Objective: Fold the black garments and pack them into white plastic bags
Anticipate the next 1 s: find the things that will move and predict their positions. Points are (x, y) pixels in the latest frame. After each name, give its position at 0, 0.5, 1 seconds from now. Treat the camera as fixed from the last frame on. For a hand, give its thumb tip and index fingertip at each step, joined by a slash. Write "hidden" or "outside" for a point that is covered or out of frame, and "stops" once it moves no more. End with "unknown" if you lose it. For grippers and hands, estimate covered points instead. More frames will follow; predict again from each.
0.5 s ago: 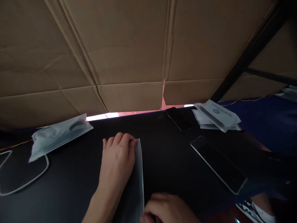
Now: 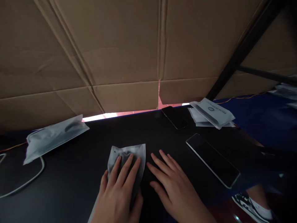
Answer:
translucent white zip bag with black garment: (120, 185) (85, 191) (42, 198)
right hand: (152, 182)/(145, 165) (167, 171)/(162, 153) (166, 171)/(161, 154)

